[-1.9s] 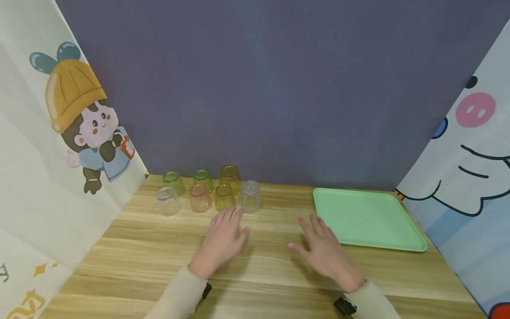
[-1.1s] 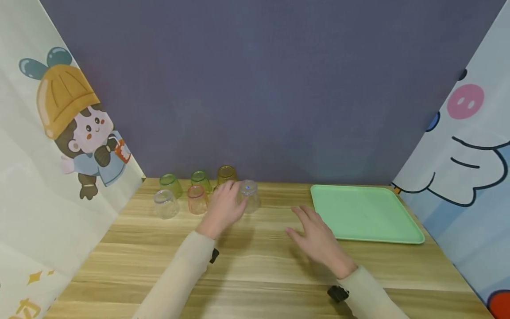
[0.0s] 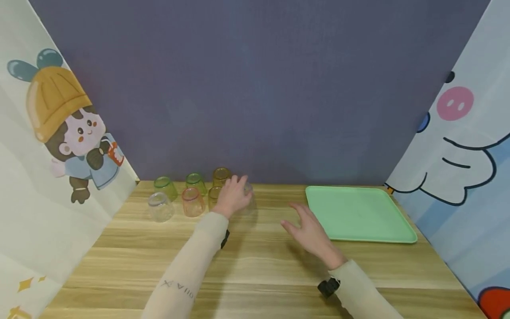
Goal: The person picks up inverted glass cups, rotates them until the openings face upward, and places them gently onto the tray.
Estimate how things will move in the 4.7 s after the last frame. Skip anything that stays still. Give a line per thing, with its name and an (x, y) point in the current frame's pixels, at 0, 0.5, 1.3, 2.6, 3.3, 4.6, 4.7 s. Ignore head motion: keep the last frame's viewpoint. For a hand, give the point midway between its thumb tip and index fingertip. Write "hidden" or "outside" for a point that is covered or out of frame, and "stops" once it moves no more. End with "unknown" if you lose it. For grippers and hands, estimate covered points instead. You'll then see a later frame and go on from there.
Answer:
clear glass cup: (246, 199) (246, 199) (246, 200) (255, 210) (265, 211) (270, 218) (270, 217)
left hand: (251, 184) (253, 187) (251, 194) (251, 198) (255, 202) (257, 212) (258, 213)

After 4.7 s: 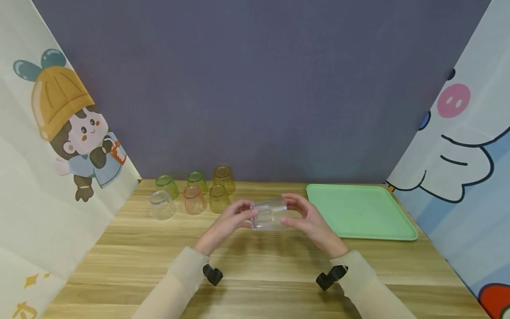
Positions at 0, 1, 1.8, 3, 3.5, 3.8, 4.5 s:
clear glass cup: (269, 214) (277, 217) (290, 224) (311, 237) (312, 238) (311, 237) (318, 223)
left hand: (258, 210) (255, 212) (237, 203) (229, 192) (228, 190) stops
right hand: (284, 209) (287, 209) (293, 217) (309, 232) (311, 233) (309, 231) (316, 217)

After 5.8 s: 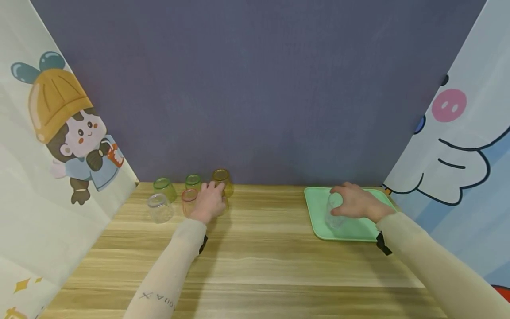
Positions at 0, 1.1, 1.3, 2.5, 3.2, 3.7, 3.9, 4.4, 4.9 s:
clear glass cup: (336, 212) (357, 206) (360, 206) (368, 193) (374, 191) (374, 185) (374, 185) (373, 183) (372, 182)
right hand: (334, 204) (356, 198) (360, 197) (369, 181) (375, 179) (376, 175) stops

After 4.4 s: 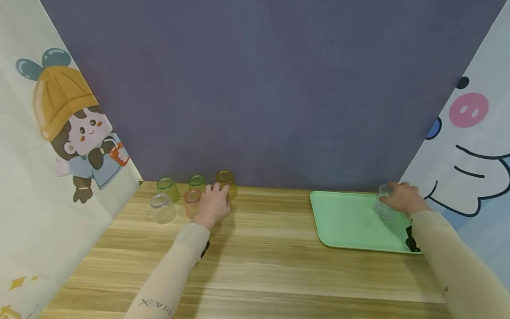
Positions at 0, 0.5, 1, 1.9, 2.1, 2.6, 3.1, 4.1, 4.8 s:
yellow glass cup: hidden hidden hidden (222, 207) (223, 208) (226, 213) (231, 221) (243, 225) (252, 225)
left hand: (230, 193) (230, 194) (229, 195) (229, 202) (230, 204) (231, 208) (231, 214) (237, 215) (242, 217)
right hand: (391, 192) (390, 191) (386, 191) (357, 206) (349, 209) (329, 216) (320, 224) (308, 229) (298, 227)

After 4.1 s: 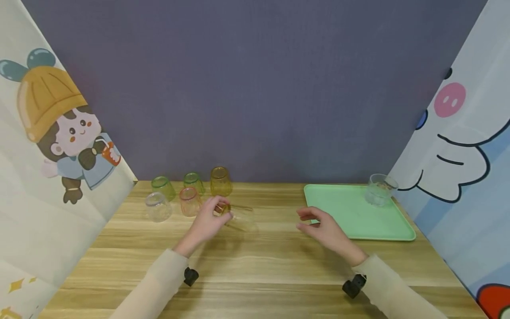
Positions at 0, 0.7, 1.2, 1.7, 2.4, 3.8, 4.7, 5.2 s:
yellow glass cup: (238, 218) (247, 218) (252, 219) (259, 219) (263, 220) (267, 222) (278, 228) (287, 228)
left hand: (233, 209) (238, 211) (242, 211) (248, 212) (252, 214) (255, 218) (244, 221) (239, 215)
right hand: (301, 220) (291, 218) (286, 217) (281, 215) (276, 215) (281, 216) (289, 220) (295, 221)

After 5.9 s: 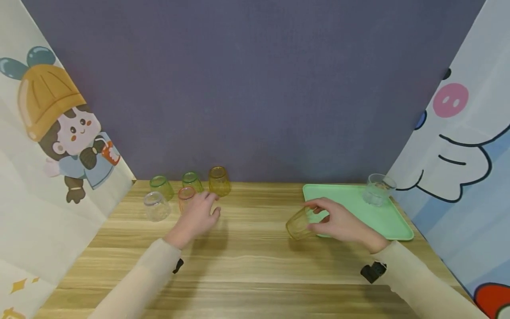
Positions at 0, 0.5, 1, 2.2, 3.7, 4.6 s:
yellow glass cup: (302, 223) (315, 221) (323, 220) (340, 219) (355, 211) (370, 207)
left hand: (220, 205) (207, 200) (198, 193) stops
right hand: (308, 217) (321, 213) (327, 214) (341, 212) (355, 204) (370, 200)

